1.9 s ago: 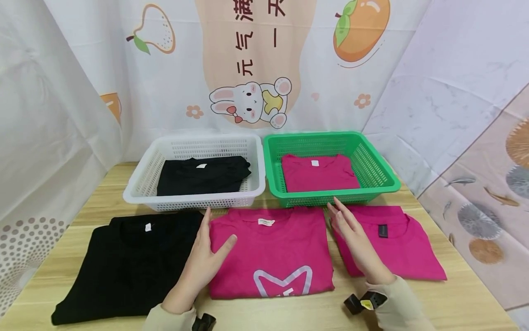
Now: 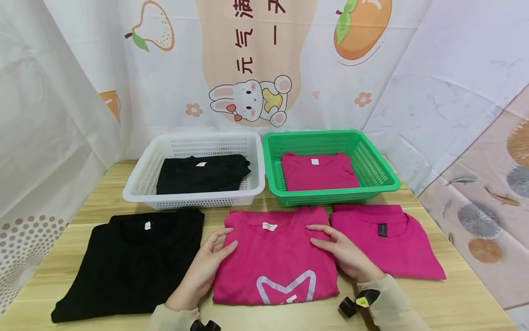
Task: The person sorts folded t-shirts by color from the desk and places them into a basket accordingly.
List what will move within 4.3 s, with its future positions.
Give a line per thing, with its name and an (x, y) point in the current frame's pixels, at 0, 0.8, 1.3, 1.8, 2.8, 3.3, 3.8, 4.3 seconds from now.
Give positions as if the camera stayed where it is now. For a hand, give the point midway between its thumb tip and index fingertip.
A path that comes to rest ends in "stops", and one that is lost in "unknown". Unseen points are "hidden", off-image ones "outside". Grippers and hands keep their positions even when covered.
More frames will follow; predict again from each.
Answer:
pink t-shirt with star print: (275, 257) (282, 256) (293, 246) (307, 214) (325, 175) (326, 165) (325, 160) (325, 156)
left hand: (233, 237) (235, 237) (242, 226) (252, 202) (280, 171) (278, 162) (281, 155) (288, 151)
right hand: (307, 236) (319, 232) (335, 216) (355, 185) (364, 149) (364, 140) (367, 136) (368, 133)

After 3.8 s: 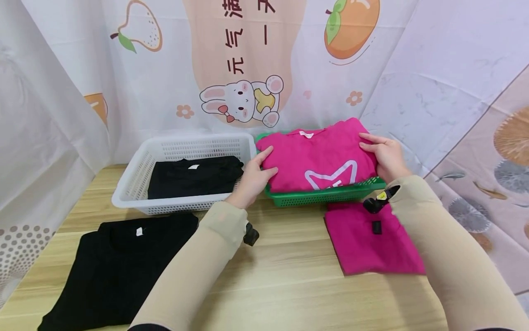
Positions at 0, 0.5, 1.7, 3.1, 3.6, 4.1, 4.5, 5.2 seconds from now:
pink t-shirt with black label: (372, 240) (372, 240) (372, 240) (372, 240) (376, 247) (370, 251) (359, 253) (353, 230)
left hand: (274, 156) (281, 152) (300, 187) (333, 244) (330, 244) (334, 249) (328, 250) (322, 229)
right hand: (359, 134) (360, 131) (379, 166) (420, 221) (406, 229) (393, 236) (379, 238) (381, 218)

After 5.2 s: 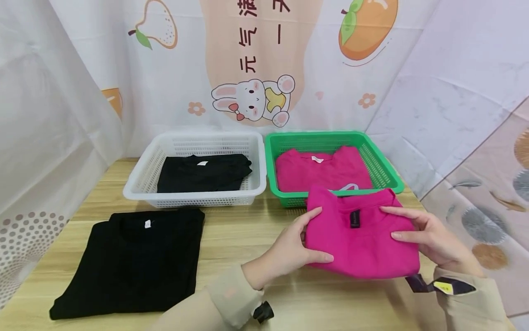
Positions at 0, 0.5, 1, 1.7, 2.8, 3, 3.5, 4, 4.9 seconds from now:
pink t-shirt with black label: (361, 234) (366, 225) (354, 189) (329, 158) (318, 172) stops
left hand: (329, 232) (328, 220) (315, 193) (293, 158) (274, 158) (270, 160) (246, 184) (192, 203) (100, 236)
right hand: (390, 223) (392, 209) (381, 177) (357, 140) (360, 140) (350, 141) (313, 165) (266, 200) (208, 235)

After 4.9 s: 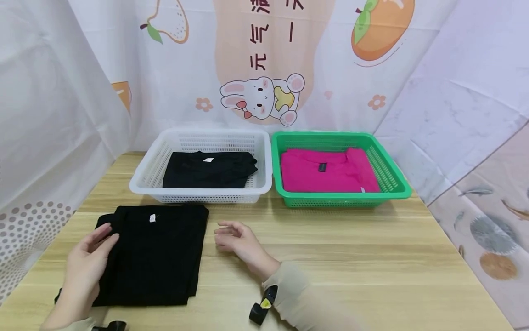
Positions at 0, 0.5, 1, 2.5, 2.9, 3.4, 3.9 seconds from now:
folded black t-shirt: (140, 257) (140, 257) (149, 264) (172, 215) (194, 184) (210, 164) hidden
left hand: (106, 229) (84, 238) (117, 249) (130, 210) (150, 178) (170, 156) unknown
right hand: (213, 233) (195, 254) (196, 254) (219, 206) (237, 174) (252, 150) unknown

